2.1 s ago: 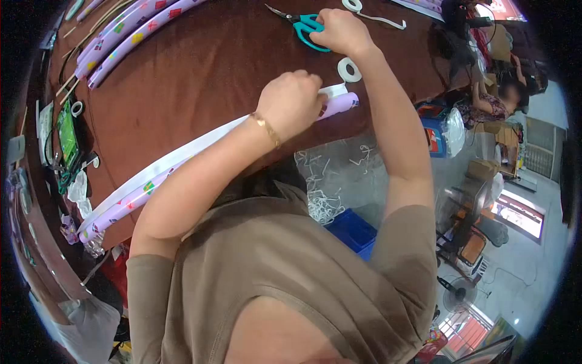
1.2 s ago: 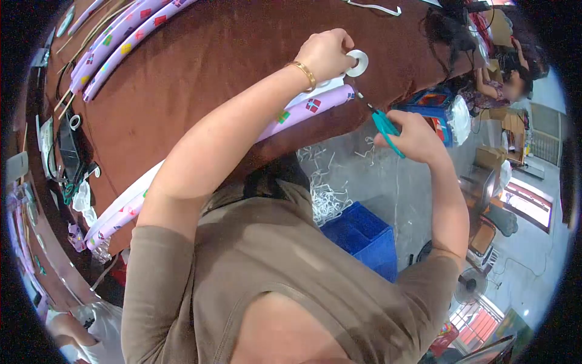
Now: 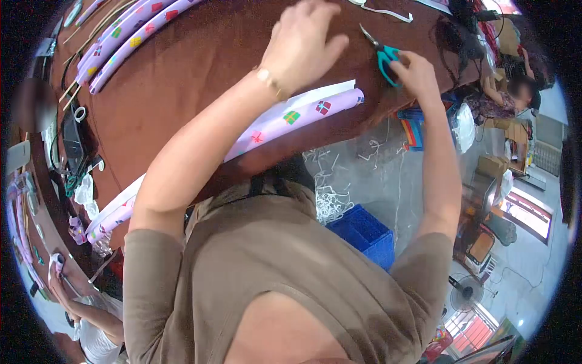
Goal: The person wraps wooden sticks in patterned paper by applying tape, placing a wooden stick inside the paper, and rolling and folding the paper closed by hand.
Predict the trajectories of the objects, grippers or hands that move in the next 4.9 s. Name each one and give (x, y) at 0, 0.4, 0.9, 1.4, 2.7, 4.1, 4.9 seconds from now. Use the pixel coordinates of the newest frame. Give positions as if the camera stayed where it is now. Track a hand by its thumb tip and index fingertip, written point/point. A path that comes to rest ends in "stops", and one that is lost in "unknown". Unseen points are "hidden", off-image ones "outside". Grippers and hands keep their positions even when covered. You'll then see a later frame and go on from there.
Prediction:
teal-handled scissors: (384, 56) (321, 58) stops
white tape roll: (321, 46) (290, 35) (290, 35) (290, 35) (290, 35) (290, 35) (277, 41)
purple patterned paper roll: (241, 139) (187, 166) (178, 167) (172, 172) (218, 129) (226, 137) (231, 135)
left hand: (340, 35)/(331, 9) (211, 177)/(206, 151) (182, 186)/(173, 169) (146, 204)/(137, 188) (153, 204)/(137, 197) (140, 200)/(132, 192) (159, 196)/(144, 186)
right hand: (389, 64)/(395, 59) (303, 126)/(293, 108) (336, 120)/(325, 93) (332, 109)/(322, 96) (393, 71)/(388, 54) (396, 69)/(394, 58) (275, 49)/(279, 22)

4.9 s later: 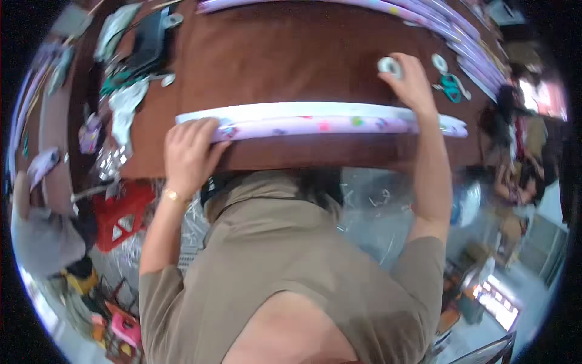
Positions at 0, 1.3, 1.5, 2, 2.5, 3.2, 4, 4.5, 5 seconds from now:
white tape roll: (389, 68) (372, 62) stops
purple patterned paper roll: (332, 120) (311, 124) (311, 124) (305, 121) stops
left hand: (223, 141)/(215, 121) (206, 124)/(199, 91) (204, 120)/(200, 90) (201, 108)/(196, 79) (204, 117)/(195, 78) stops
right hand: (383, 73)/(394, 55) (223, 114)/(226, 111) (222, 106)/(223, 102) (215, 112)/(213, 108) (214, 110)/(211, 107) (213, 108)/(215, 106) (213, 105)/(215, 103) (215, 102)/(213, 99) (216, 100)/(217, 97)

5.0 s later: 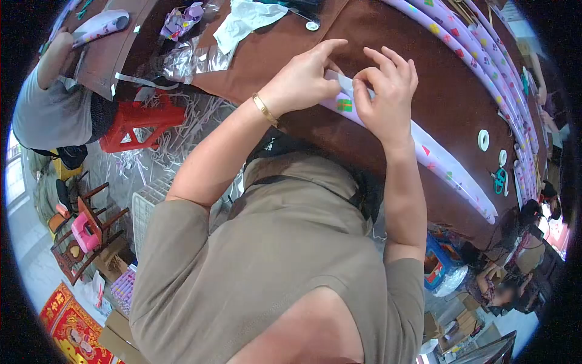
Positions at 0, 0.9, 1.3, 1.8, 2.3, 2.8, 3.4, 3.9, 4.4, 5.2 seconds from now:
purple patterned paper roll: (425, 148) (423, 148) (424, 147) (426, 145) (425, 145) (425, 145) (425, 145) (426, 145) (436, 157) (437, 154)
white tape backing strip: hidden hidden (359, 77) (367, 75) (366, 73) (366, 74) (367, 74) (368, 75) (398, 95) (473, 149)
left hand: (336, 83)/(344, 45) (339, 79)/(336, 47) (338, 74)/(339, 43) (320, 59)/(324, 34) (322, 61)/(326, 34) (323, 65)/(329, 35) (324, 65)/(329, 35) (329, 64)/(336, 40) (357, 118)/(364, 108) (352, 124)/(366, 113)
right hand: (360, 81)/(360, 79) (349, 85)/(355, 83) (372, 75)/(371, 74) (382, 72)/(382, 70) (380, 72)/(381, 70) (379, 72)/(381, 71) (380, 72)/(381, 70) (380, 71)/(380, 70) (413, 83)/(414, 75) (414, 125)/(415, 118)

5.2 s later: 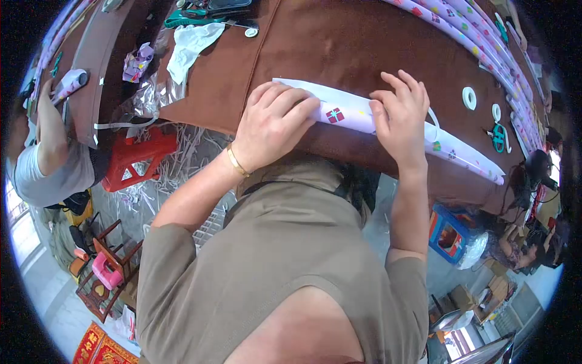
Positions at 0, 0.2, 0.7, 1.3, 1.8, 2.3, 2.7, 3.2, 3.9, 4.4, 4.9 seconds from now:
purple patterned paper roll: (409, 126) (410, 128) (412, 130) (409, 128) (408, 129) (407, 128) (407, 128) (407, 128) (400, 126) (372, 121) (378, 123)
white tape backing strip: (435, 120) (435, 120) (435, 120) (435, 120) (435, 120) (435, 120) (435, 120) (435, 120) (451, 100) (480, 153) (520, 188)
left hand: (308, 119)/(316, 104) (318, 95)/(319, 81) (344, 93)/(337, 87) (317, 91)/(326, 84) (297, 77)/(301, 73) (315, 89)/(315, 86) (294, 75)/(294, 71) (278, 72)/(286, 67) (334, 121)/(351, 111) (277, 112)/(293, 96) (393, 123)/(405, 104)

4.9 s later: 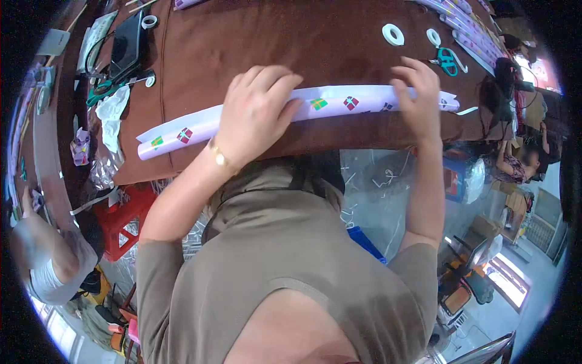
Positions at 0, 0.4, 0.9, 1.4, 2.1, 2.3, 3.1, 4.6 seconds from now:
purple patterned paper roll: (286, 107) (288, 108) (284, 109) (284, 109) (284, 109) (284, 109) (289, 105) (327, 113)
white tape backing strip: (467, 111) (467, 111) (467, 111) (467, 111) (467, 111) (467, 111) (467, 111) (484, 107)
left hand: (296, 102)/(297, 78) (322, 89)/(320, 85) (321, 86)/(325, 86) (319, 88)/(322, 87) (324, 92)/(326, 88) (322, 92)/(324, 89) (328, 121)/(331, 102) (293, 133)/(306, 112)
right hand: (397, 80)/(398, 69) (357, 81)/(360, 80) (359, 80)/(363, 80) (359, 80)/(363, 81) (360, 80)/(364, 80) (360, 81)/(365, 80) (361, 78)/(362, 74) (433, 110)/(437, 111)

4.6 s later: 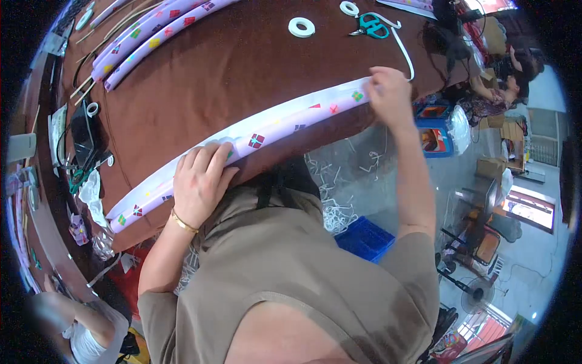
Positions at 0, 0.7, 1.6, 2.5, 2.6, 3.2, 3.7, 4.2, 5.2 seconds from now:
purple patterned paper roll: (250, 136) (259, 129) (258, 119) (267, 114) (268, 112) (243, 122) (235, 127) (213, 133) (198, 139)
white tape backing strip: (406, 55) (434, 114) hidden hidden hidden hidden hidden hidden hidden
left hand: (228, 166)/(228, 145) (234, 157)/(235, 135) (250, 144)/(254, 121) (329, 80)/(323, 75) (330, 82)/(324, 76) (251, 149)/(240, 125) (217, 154)/(205, 136) (212, 151)/(199, 138) (209, 152)/(195, 135)
right hand: (367, 82)/(372, 82) (437, 104)/(439, 102) (390, 59)/(396, 61) (389, 59)/(392, 58) (389, 58)/(391, 58) (389, 60)/(394, 63) (396, 55)/(399, 50) (396, 7)/(396, 12) (149, 2)/outside

